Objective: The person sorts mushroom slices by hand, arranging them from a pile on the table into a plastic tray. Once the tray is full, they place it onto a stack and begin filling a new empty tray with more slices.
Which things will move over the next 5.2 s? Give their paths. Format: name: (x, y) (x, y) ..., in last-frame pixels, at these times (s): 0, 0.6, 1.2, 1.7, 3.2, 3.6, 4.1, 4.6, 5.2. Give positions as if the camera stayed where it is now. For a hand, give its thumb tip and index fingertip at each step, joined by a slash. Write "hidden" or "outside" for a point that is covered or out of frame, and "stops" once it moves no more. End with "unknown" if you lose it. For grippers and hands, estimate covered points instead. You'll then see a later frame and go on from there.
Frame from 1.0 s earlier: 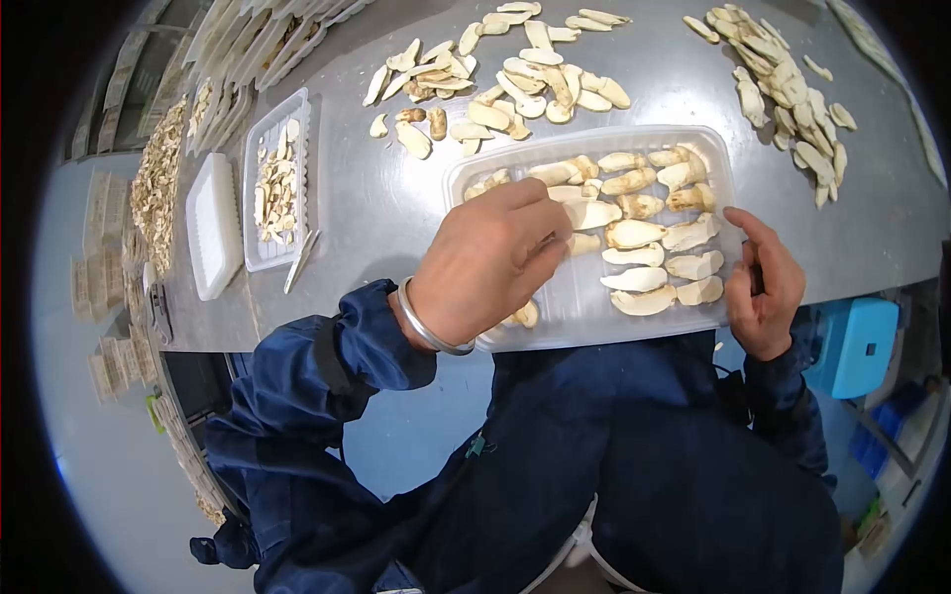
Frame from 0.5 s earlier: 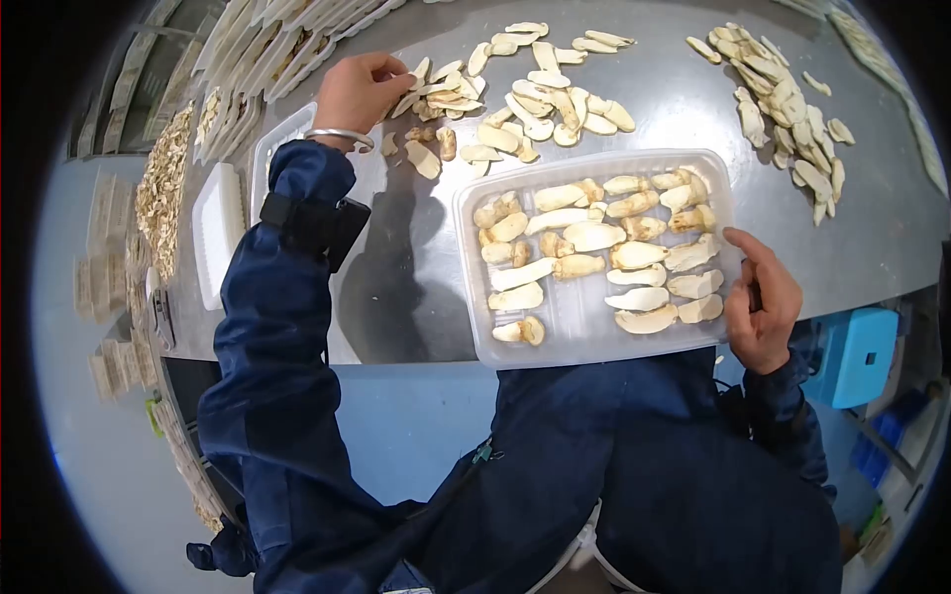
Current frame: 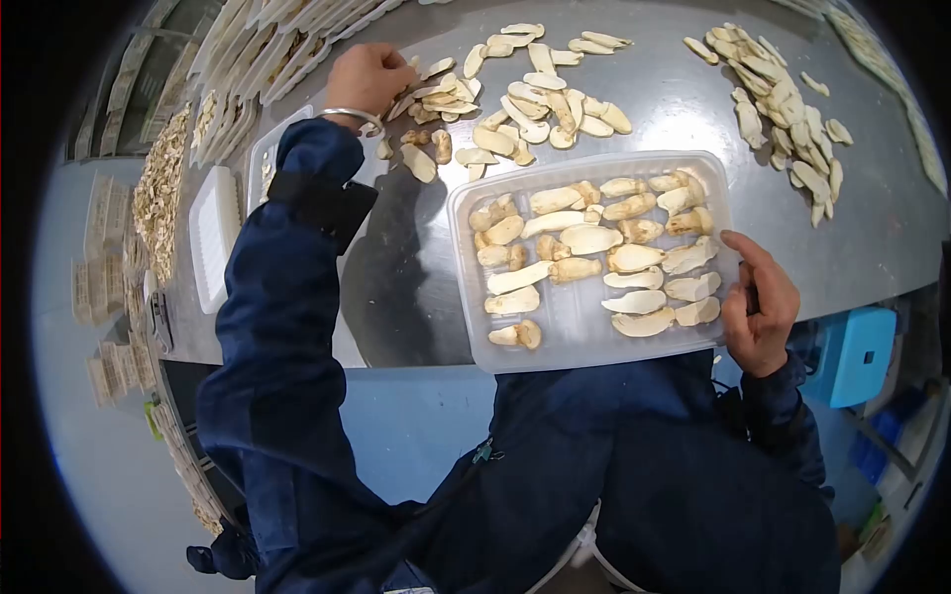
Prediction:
mushroom slice with tan cap: (412, 65) (567, 259) (580, 297) (582, 290) stops
short brown mushroom piece: (441, 146) (441, 146) (441, 146) (441, 146) (470, 143) (571, 316) (564, 307) stops
narrow pale mushroom slice: (382, 111) (382, 111) (382, 111) (382, 111) (382, 111) (382, 111) (382, 111) (385, 101) (588, 297)
left hand: (412, 72)/(399, 73) (555, 259)/(575, 226) (562, 303)/(554, 285) (561, 293)/(552, 282) (461, 163)/(463, 150) (558, 315)/(565, 305) (478, 180)/(483, 168) (377, 116)/(367, 110) (555, 290)/(561, 280)

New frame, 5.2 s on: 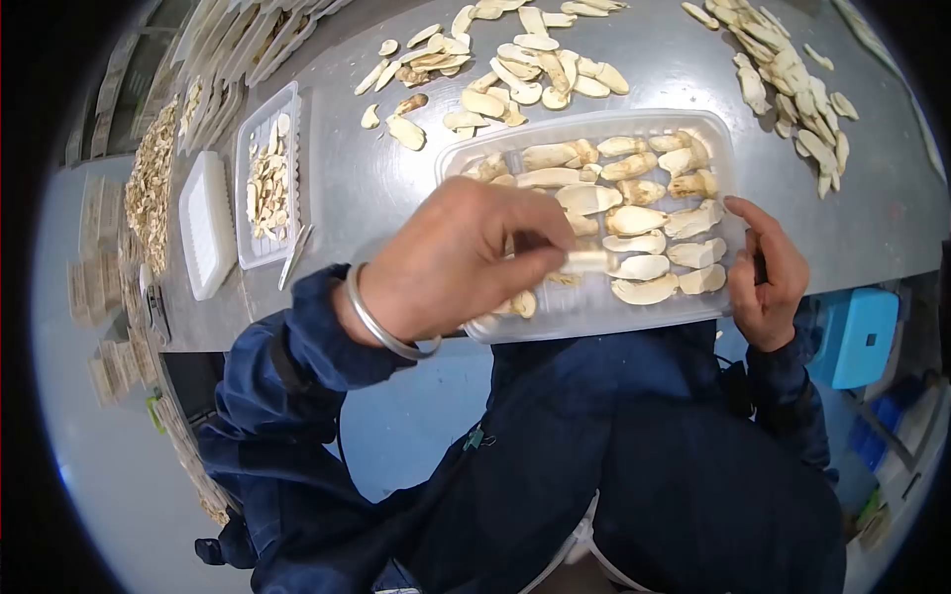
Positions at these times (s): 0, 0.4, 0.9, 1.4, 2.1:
narrow pale mushroom slice: (585, 261) (585, 292) stops
small brown mushroom slice: (412, 104) (412, 104) (412, 104) (415, 97) (411, 80)
left hand: (549, 253)/(556, 243) (560, 293)/(565, 281) (364, 94)/(364, 86) (411, 106)/(398, 99) (535, 285)/(546, 270)

